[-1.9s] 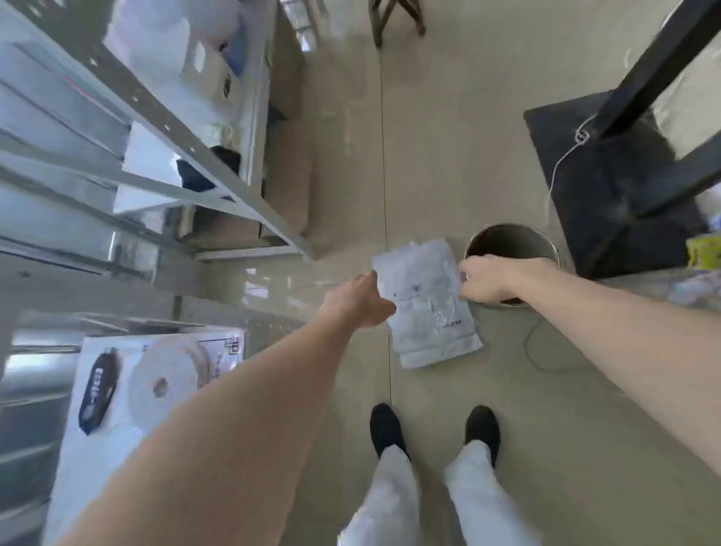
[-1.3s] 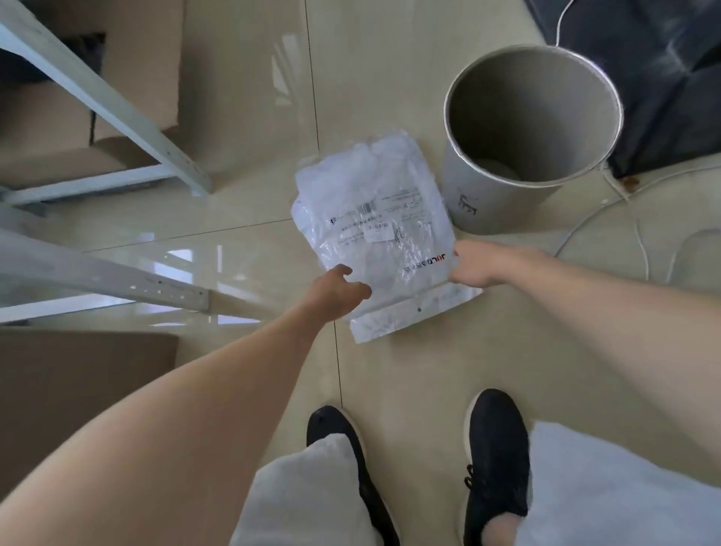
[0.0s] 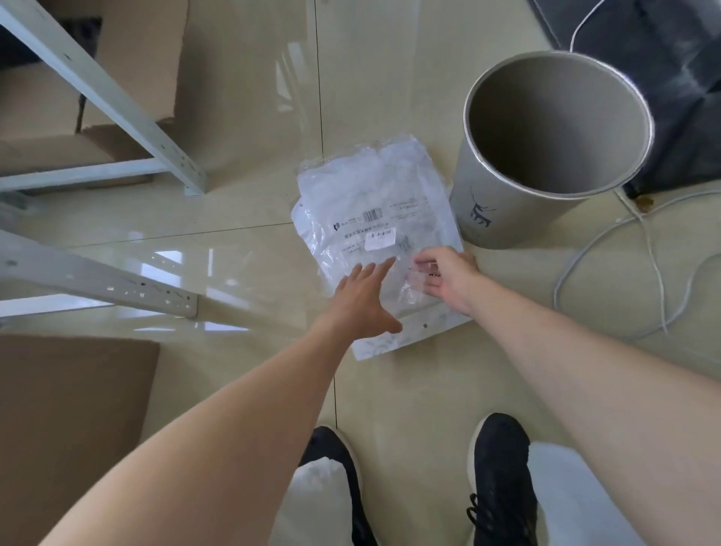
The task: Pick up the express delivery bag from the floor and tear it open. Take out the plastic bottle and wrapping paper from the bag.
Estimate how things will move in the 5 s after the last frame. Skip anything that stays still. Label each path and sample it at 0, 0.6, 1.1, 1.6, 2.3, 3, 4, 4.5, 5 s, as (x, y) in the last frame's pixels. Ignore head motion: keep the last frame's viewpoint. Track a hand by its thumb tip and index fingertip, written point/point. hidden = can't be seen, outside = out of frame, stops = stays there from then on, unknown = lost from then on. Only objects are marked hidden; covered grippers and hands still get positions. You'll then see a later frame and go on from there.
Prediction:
white printed delivery bag: (379, 229) (384, 238) (385, 223) (344, 168) (341, 186) (299, 144) (244, 164) (263, 177) (275, 174)
clear plastic wrapper with white sticker: (377, 242) (348, 246) (320, 249) (287, 218) (297, 231) hidden hidden hidden (243, 201)
frosted Leisure Wear bag: hidden hidden hidden (407, 302) (407, 302) (369, 223) (137, 127) (228, 167) (257, 147)
small white pouch: hidden hidden hidden hidden (354, 318) (354, 318) (354, 318) (352, 297) (346, 282)
left hand: (398, 327)/(387, 258) (292, 261)/(301, 217) (334, 268)/(347, 256) (363, 285)/(338, 219) (323, 262)/(335, 230) (242, 244)/(259, 185) (270, 245)/(288, 222) (226, 267)/(240, 216) (250, 242)/(267, 209)
right hand: (412, 261)/(413, 261) (421, 299)/(435, 306) (425, 286)/(437, 280) (415, 130)/(331, 204) (410, 293)/(418, 298) (402, 272)/(417, 280) (356, 123)/(257, 192) (371, 280)/(387, 279) (363, 247)/(362, 249)

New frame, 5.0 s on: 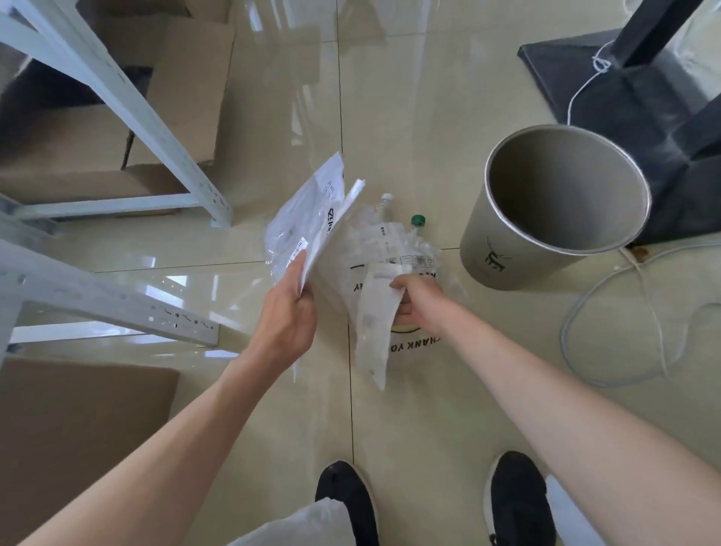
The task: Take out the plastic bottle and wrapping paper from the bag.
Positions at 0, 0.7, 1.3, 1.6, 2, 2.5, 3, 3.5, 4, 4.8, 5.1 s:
white printed delivery bag: (309, 216) (320, 213) (330, 224) (330, 235) (333, 231) (304, 227) (288, 234) (286, 225) (301, 225) (311, 216) (287, 205)
clear plastic wrapper with white sticker: (291, 245) (299, 250) (306, 254) (306, 261) (315, 262) (289, 263) hidden hidden hidden hidden hidden
frosted Leisure Wear bag: (338, 216) (347, 210) (387, 224) (385, 237) (394, 216) (327, 207) (309, 228) (308, 230) hidden hidden hidden
small white pouch: (379, 321) (336, 241) hidden hidden hidden hidden hidden hidden hidden hidden hidden
clear smiley-face plastic bag: (406, 310) (406, 310) (406, 310) (406, 310) (379, 325) (326, 311) (294, 307) (298, 293) (327, 296) (302, 326) (305, 301)
small crumpled clear wrapper: hidden hidden hidden hidden hidden hidden (354, 313) (354, 313) (384, 306) (318, 263) (296, 249)
frosted pouch with black print: hidden hidden hidden hidden hidden (402, 342) (402, 342) (378, 286) (370, 342) (370, 342) (378, 291)
left hand: (297, 284)/(311, 253) (288, 306)/(308, 254) (309, 300)/(316, 257) (314, 298)/(318, 258) (340, 276)/(338, 246) (342, 317)/(324, 265) (266, 315)/(278, 261) (261, 318)/(270, 271) (297, 301)/(303, 256) (305, 293)/(317, 267) (276, 290)/(288, 257)
right hand: (391, 288)/(388, 289) (404, 242)/(397, 261) (432, 309)/(458, 305) (411, 318)/(442, 321) (407, 261)/(384, 275) (416, 202)/(317, 239) (421, 309)/(419, 311) (405, 323)/(422, 310) (380, 279)/(383, 279) (380, 194)/(311, 259) (407, 296)/(405, 294)

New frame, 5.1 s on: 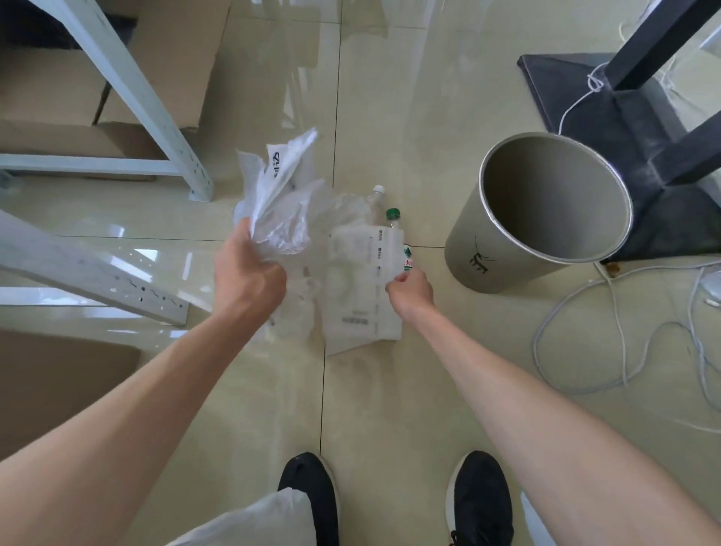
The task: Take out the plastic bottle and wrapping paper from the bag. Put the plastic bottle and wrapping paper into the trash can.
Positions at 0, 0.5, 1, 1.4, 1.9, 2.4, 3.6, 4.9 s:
white printed delivery bag: (276, 180) (269, 187) (267, 188) (283, 184) (282, 182) (237, 181) (262, 187) (203, 163)
clear smiley-face plastic bag: (291, 281) (300, 274) (304, 288) (296, 296) (286, 306) (277, 315) hidden (268, 322)
small crumpled clear wrapper: (282, 229) (294, 241) (299, 239) hidden hidden hidden hidden hidden
frosted pouch with black print: (363, 281) (356, 276) (387, 245) (322, 243) (325, 250) (269, 234) (294, 267) (247, 231)
translucent plastic sheet: hidden hidden (367, 326) (367, 326) (367, 326) (352, 289) (305, 294) (259, 275)
left hand: (256, 270)/(272, 236) (262, 274)/(279, 246) (265, 279)/(281, 246) (365, 294)/(351, 230) (287, 282)/(299, 232) (237, 270)/(242, 235) (331, 275)/(306, 259) (206, 256)/(217, 225)
right hand: (392, 289)/(390, 287) (387, 301)/(391, 295) (406, 241)/(404, 245) (374, 182)/(328, 220) (373, 192)/(305, 225) (373, 317)/(402, 307) (349, 219)/(264, 263) (362, 328)/(361, 321)

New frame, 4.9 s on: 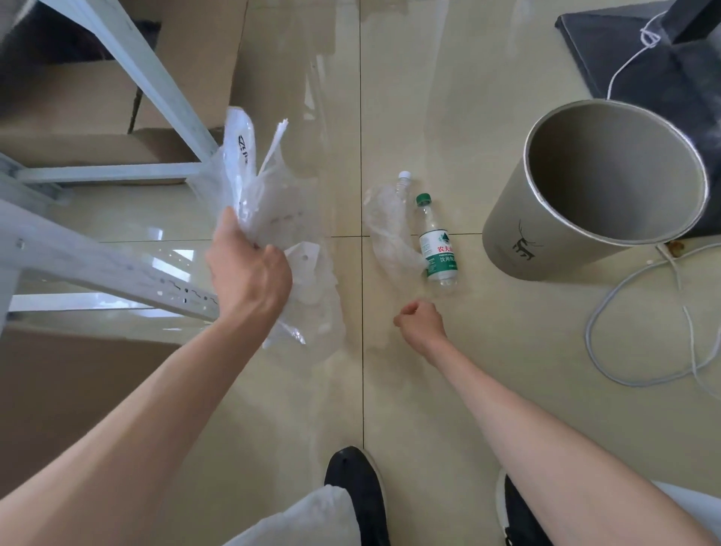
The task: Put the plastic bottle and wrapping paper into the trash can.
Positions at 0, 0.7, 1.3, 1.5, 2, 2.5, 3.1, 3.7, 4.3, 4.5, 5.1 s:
white printed delivery bag: (240, 163) (233, 139) (281, 172) (303, 174) (286, 167) (282, 172) (271, 181) (277, 164) (270, 184) (285, 172) (277, 135)
frosted pouch with black print: (287, 231) (285, 229) hidden hidden hidden hidden hidden hidden (381, 268) (392, 261) hidden
translucent plastic sheet: (302, 276) (299, 260) (338, 217) hidden hidden hidden hidden (388, 212) (353, 230) (368, 219) hidden
crumpled thin clear plastic bag: (391, 231) (391, 231) (390, 225) (377, 234) (385, 224) (375, 234) (349, 253) (366, 276) (340, 287) (356, 274) hidden
green-capped plastic bottle: (436, 243) (436, 243) (436, 243) (436, 243) (436, 243) (440, 238) (354, 210) (328, 204) (309, 217) (328, 206) (331, 187)
clear white-capped plastic bottle: (402, 208) (402, 208) (402, 208) (402, 208) (402, 208) (402, 208) (402, 208) (402, 208) (402, 208) (413, 213) (410, 187)
left hand: (248, 258)/(256, 226) (241, 243)/(260, 215) (298, 251)/(311, 227) (345, 215)/(340, 218) (309, 248)/(311, 224) (293, 255)/(302, 230) (319, 236)/(321, 226) (365, 218)/(331, 219) (337, 242)/(316, 228) (355, 227)/(329, 213) (379, 206)/(338, 188)
right hand: (401, 322)/(400, 315) (413, 277)/(430, 245) (398, 231)/(408, 238) (390, 199)/(347, 219) (444, 241)/(433, 249) (424, 269)/(449, 265) (369, 298)/(373, 235) (359, 313)/(344, 267) (404, 263)/(414, 243) (401, 270)/(427, 246) (383, 262)/(424, 206)

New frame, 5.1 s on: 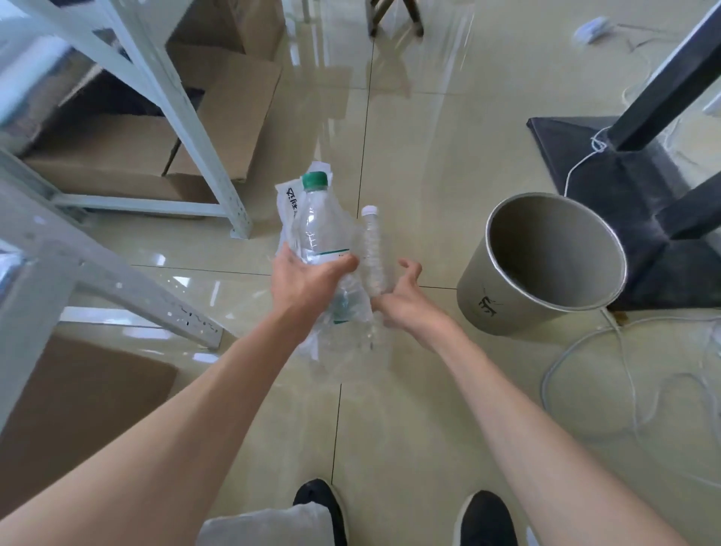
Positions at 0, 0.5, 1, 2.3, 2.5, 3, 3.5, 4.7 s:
white printed delivery bag: (293, 205) outside (588, 59) (572, 230) (566, 237) (528, 274) (548, 279) (555, 250)
clear smiley-face plastic bag: hidden (517, 232) (716, 212) hidden hidden hidden hidden hidden
frosted pouch with black print: hidden hidden hidden (640, 304) (636, 307) (554, 343) (551, 359) (551, 359)
green-capped plastic bottle: (328, 248) (563, 2) outside (495, 262) (495, 265) (466, 321) (464, 351) (464, 351)
clear white-capped plastic bottle: (374, 259) (675, 37) outside (584, 256) (571, 258) (521, 308) hidden (513, 327)
left hand: (362, 262)/(333, 245) (537, 55)/(510, 57) (714, 55)/(694, 94) (530, 270)/(474, 274) (535, 273)/(479, 280) (478, 324)/(461, 333) (485, 259)/(491, 253) (491, 243)/(497, 238)
right hand: (363, 305)/(400, 264) (569, 85)/(573, 85) outside (530, 289)/(524, 307) (521, 293)/(518, 308) (503, 347)/(505, 345) (625, 263)/(614, 267) (606, 294)/(619, 278)

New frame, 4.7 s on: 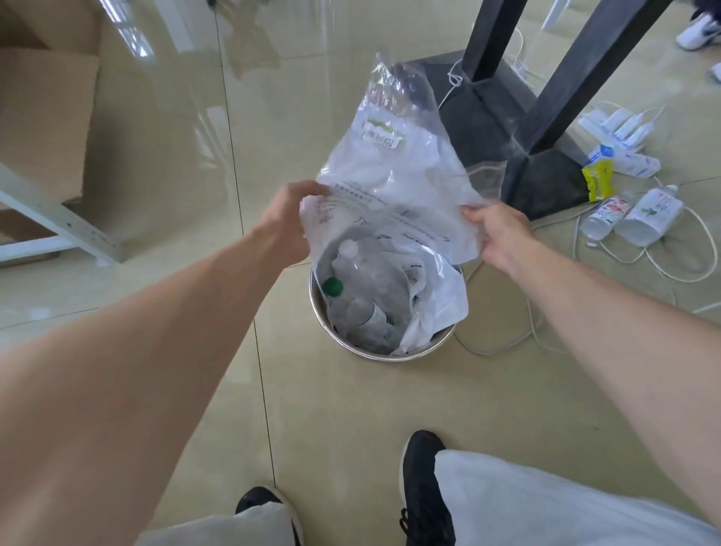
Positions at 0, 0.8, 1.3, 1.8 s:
white printed delivery bag: (397, 191) (375, 275) (362, 276) (382, 264)
clear plastic wrapper with white sticker: (389, 124) (392, 349) hidden hidden
left hand: (329, 201)/(335, 194) (407, 323)/(370, 320) (389, 326)/(394, 304) (375, 296)/(387, 299)
right hand: (455, 220)/(461, 202) (380, 315)/(374, 302) (409, 328)/(388, 292) (412, 306)/(407, 311)

